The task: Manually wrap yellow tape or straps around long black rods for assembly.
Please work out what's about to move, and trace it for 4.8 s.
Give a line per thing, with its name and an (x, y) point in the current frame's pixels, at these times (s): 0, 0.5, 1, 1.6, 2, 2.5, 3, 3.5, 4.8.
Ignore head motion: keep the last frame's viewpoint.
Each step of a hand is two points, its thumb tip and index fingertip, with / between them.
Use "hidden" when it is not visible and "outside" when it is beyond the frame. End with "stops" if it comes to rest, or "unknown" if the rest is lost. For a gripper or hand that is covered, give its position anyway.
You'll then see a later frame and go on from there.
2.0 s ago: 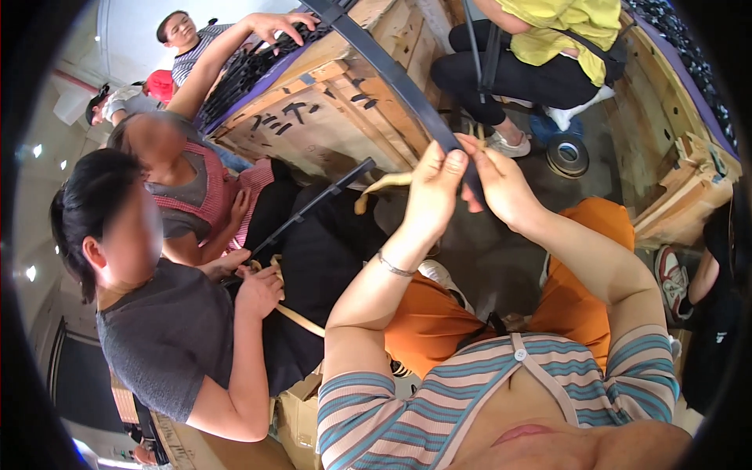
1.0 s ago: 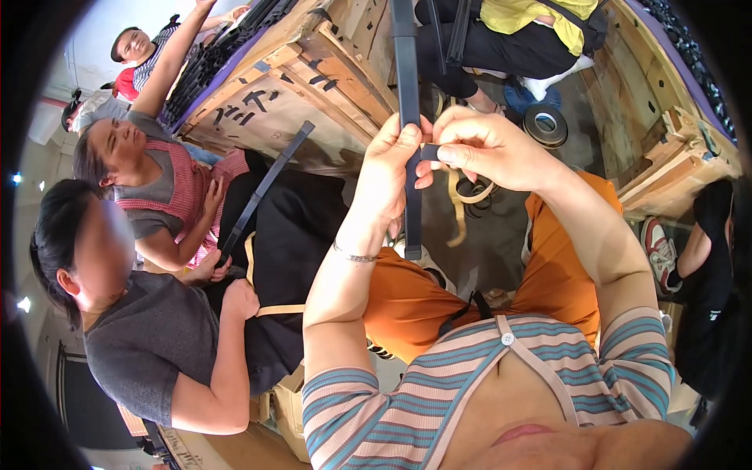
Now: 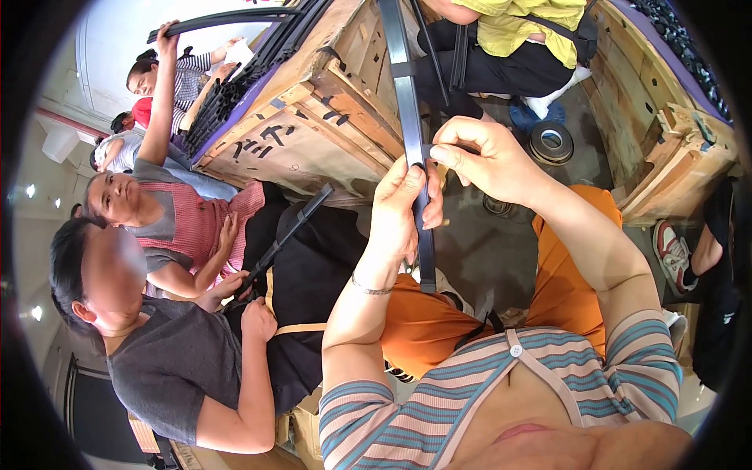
long black rod: (409, 117) (411, 118) (413, 107) (424, 103) (421, 113) (399, 118) (405, 119) (387, 125) (394, 140)
black tape roll with yellow backing: (452, 159) (455, 159) (455, 157) (467, 155) (466, 170) (482, 172) (478, 171) (480, 174) (472, 194)
left hand: (414, 163)/(429, 168) (417, 162)/(433, 165) (423, 165)/(437, 171) (432, 154)/(443, 162) (425, 175)/(422, 179) (412, 176)/(413, 176) (403, 178)/(423, 181) (406, 184)/(408, 178) (368, 199)/(416, 209)
right hand: (437, 152)/(447, 162) (432, 150)/(442, 161) (432, 152)/(438, 159) (438, 133)/(443, 143) (437, 136)/(444, 143) (445, 137)/(454, 144) (441, 140)/(456, 147) (447, 144)/(461, 148) (430, 160)/(444, 164)

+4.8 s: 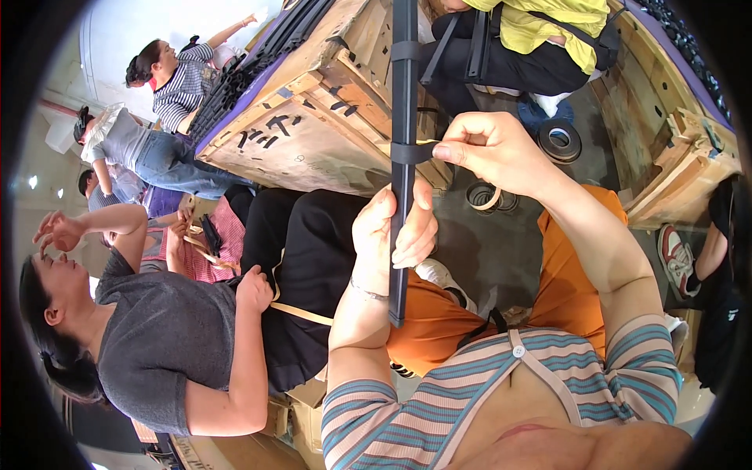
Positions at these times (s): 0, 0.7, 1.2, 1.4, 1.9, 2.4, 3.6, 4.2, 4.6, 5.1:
long black rod: (404, 129) (415, 132) (425, 136) (408, 129) (421, 132) (405, 114) (378, 101) (391, 119) (416, 112) (421, 109)
black tape roll with yellow backing: (482, 188) (467, 190) (452, 201) (459, 177) (469, 184) (471, 186) (465, 140) (487, 211) (481, 204) (477, 177)
left hand: (376, 189)/(425, 201) (388, 176)/(433, 205) (390, 226)/(421, 281) (390, 191)/(406, 239) (403, 180)/(408, 224) (395, 167)/(422, 199) (445, 159)/(439, 134) (419, 152)/(423, 148) (441, 163)/(441, 158) (446, 188)/(442, 129)
right hand: (440, 152)/(454, 157) (436, 158)/(434, 167) (410, 163)/(401, 172) (440, 115)/(411, 143) (440, 158)/(408, 158) (436, 151)/(428, 166) (454, 138)/(442, 150) (451, 162)/(459, 179) (459, 173)/(456, 183) (448, 150)/(438, 148)

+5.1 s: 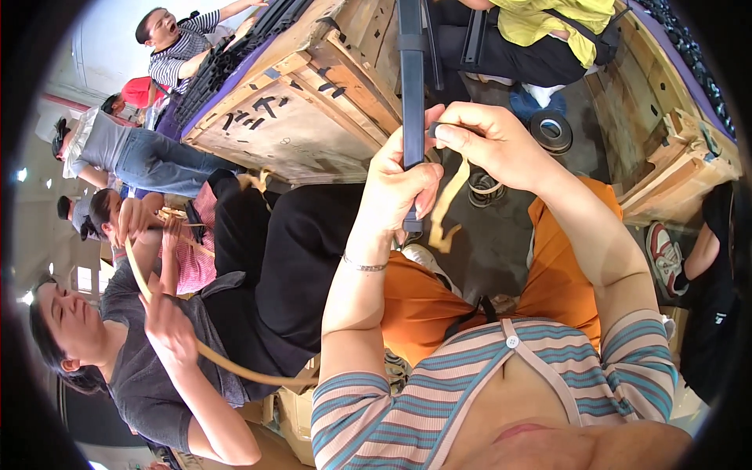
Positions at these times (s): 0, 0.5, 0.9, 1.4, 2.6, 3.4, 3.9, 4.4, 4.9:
long black rod: (412, 92) (416, 93) (420, 89) (433, 75) (422, 75) (384, 82) (376, 90) (367, 98) (354, 102)
black tape roll with yellow backing: (468, 162) (474, 172) (470, 171) (465, 148) (477, 163) (475, 137) (476, 140) (473, 147) (461, 153)
left hand: (436, 173)/(433, 112) (436, 172)/(438, 136) (441, 171)/(436, 112) (437, 152)/(411, 141) (418, 159)/(444, 162) (382, 152)/(404, 152) (389, 162)/(399, 180) (347, 168)/(384, 194) (329, 171)/(357, 208)
right hand: (439, 134)/(429, 132) (431, 135)/(424, 136) (432, 135)/(431, 144) (435, 117)/(439, 117) (441, 123)/(439, 125) (449, 135)/(454, 136) (448, 135)/(453, 141) (443, 144)/(455, 152) (427, 147)/(446, 160)

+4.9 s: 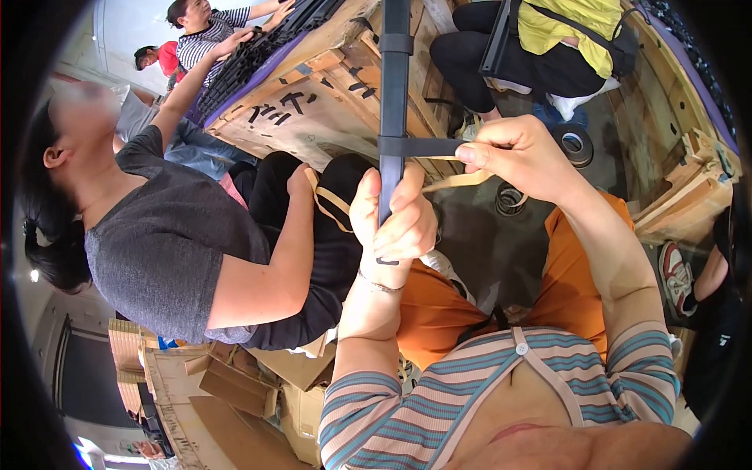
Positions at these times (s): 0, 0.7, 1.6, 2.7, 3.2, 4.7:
long black rod: (394, 100) (415, 105) (460, 79) (464, 58) (268, 29) hidden
black tape roll with yellow backing: (491, 159) (465, 200) (491, 185) (501, 162) (501, 165) (515, 173)
left hand: (364, 165)/(390, 204) (386, 170)/(409, 214) (465, 173)/(468, 176) (458, 192)/(459, 199) (290, 41)/(290, 50) (296, 24)/(296, 28)
right hand: (460, 150)/(476, 165) (435, 156)/(429, 161) (448, 145)/(444, 140) (456, 125)/(444, 99) (486, 181)/(482, 155) (506, 186)/(498, 168)

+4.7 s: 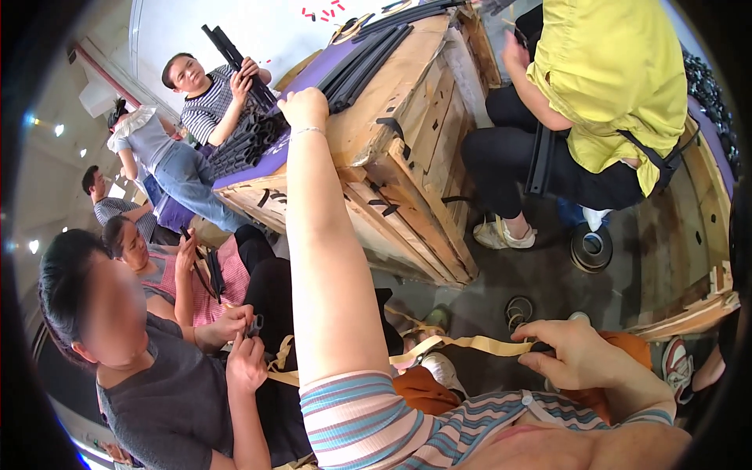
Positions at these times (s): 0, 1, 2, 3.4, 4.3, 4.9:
black tape roll with yellow backing: (538, 349) (503, 361) (506, 362) (556, 342) (524, 370) (537, 327)
long black rod: hidden (312, 126) (250, 105) (451, 204) (500, 270) (450, 284)
left hand: (313, 98)/(314, 102) (307, 154)/(303, 167) (253, 89)/(253, 91) (465, 287)/(464, 270) (474, 310)/(480, 320) (439, 305)/(453, 308)
right hand: (526, 364)/(522, 339) (503, 362)/(503, 347) (505, 360)/(504, 353) (561, 325)/(575, 327) (535, 339)/(549, 342) (530, 289)/(537, 293)

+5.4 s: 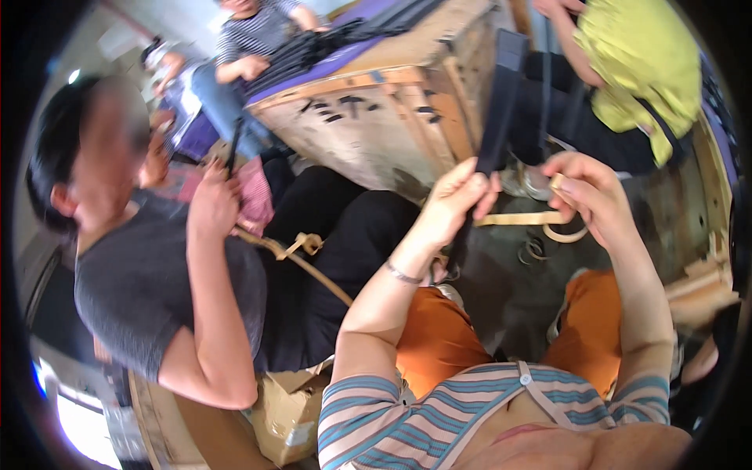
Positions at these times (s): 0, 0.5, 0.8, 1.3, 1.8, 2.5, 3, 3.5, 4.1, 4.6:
black tape roll with yellow backing: (566, 219) (554, 231) (551, 232) (553, 234) (572, 193) (549, 227) (517, 230) (509, 240) (538, 202) (538, 200)
long black rod: (491, 147) (516, 196) (512, 198) (509, 200) (500, 192) (496, 181) (474, 169) (478, 181) (492, 187) (496, 186)
left hand: (484, 176)/(495, 186) (507, 211)/(510, 225) (507, 206)/(509, 226) (506, 213)/(508, 232) (498, 207)/(502, 221) (494, 196)/(498, 210) (494, 178)/(500, 174) (504, 201)/(501, 201) (519, 201)/(513, 193) (524, 206)/(515, 195)
right hand: (564, 178)/(564, 185) (555, 198)/(566, 204) (551, 195)/(558, 205) (552, 196)/(554, 206) (571, 154)/(566, 155) (533, 176)/(539, 192) (512, 189)/(507, 191) (513, 203)/(510, 204) (520, 163)/(522, 166) (515, 161)/(518, 164)

